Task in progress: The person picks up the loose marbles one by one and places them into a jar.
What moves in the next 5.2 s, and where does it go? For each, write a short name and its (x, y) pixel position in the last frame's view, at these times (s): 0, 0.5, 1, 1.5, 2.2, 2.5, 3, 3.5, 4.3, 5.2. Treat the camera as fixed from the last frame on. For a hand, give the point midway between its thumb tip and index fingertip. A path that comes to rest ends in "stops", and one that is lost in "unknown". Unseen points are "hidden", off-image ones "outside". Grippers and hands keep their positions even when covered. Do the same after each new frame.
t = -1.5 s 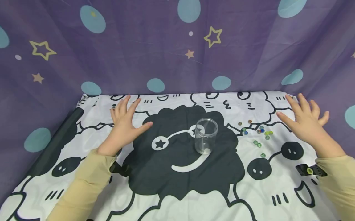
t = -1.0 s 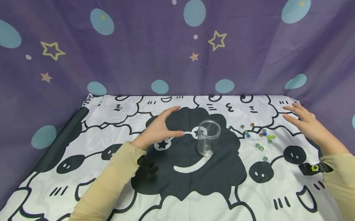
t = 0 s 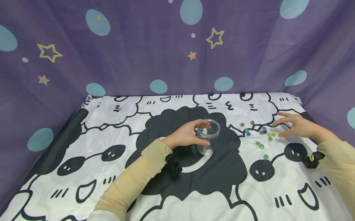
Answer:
yellow-green marble: (273, 134) (273, 134) (275, 135) (275, 135) (276, 132) (277, 125) (276, 115) (271, 108) (246, 111) (220, 122)
right hand: (272, 132) (270, 137) (270, 138) (270, 138) (271, 134) (272, 126) (270, 115) (264, 109) (240, 113) (215, 124)

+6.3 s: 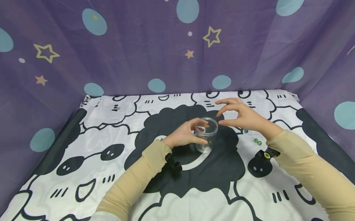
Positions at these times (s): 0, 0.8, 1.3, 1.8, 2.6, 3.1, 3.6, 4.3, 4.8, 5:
right hand: (214, 121) (239, 113) (251, 111) (261, 111) (265, 123) (265, 131) stops

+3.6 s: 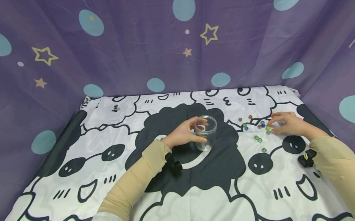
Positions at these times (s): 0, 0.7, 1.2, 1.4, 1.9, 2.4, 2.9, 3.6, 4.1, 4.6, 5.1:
yellow-green marble: (268, 128) (268, 129) (268, 128) (268, 126) (269, 122) (270, 116) (268, 111) (253, 107) (239, 111) (228, 115) (215, 119)
right hand: (265, 130) (264, 130) (265, 129) (264, 128) (266, 124) (266, 117) (263, 112) (250, 110) (236, 114) (224, 118) (211, 121)

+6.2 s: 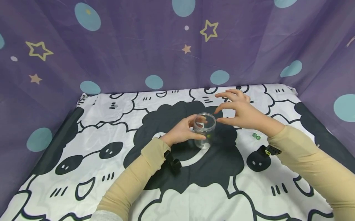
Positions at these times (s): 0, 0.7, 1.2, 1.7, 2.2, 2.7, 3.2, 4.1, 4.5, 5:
right hand: (214, 118) (231, 113) (246, 110) (256, 110) (263, 114) (267, 122) (265, 129) (262, 132) stops

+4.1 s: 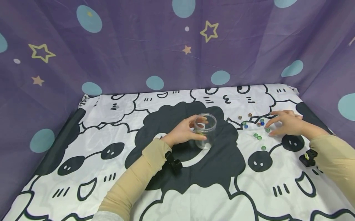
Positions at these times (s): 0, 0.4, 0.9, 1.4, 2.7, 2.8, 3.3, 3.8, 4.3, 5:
clear green marble: (268, 130) (268, 130) (268, 130) (268, 129) (267, 122) (266, 121) (261, 120) (255, 120) (248, 120) (239, 122)
right hand: (263, 132) (264, 133) (264, 133) (264, 132) (263, 124) (262, 124) (257, 122) (252, 121) (244, 122) (234, 124)

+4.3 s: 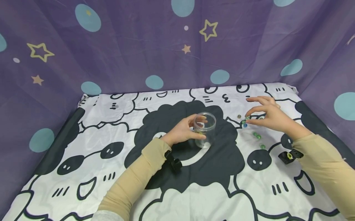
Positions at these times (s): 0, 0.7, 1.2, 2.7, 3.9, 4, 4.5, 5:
clear green marble: (247, 118) (238, 121) (228, 118) hidden hidden hidden hidden hidden
right hand: (243, 121) (234, 123) (224, 120) (206, 119) (228, 114) (230, 113) (241, 110) (253, 108)

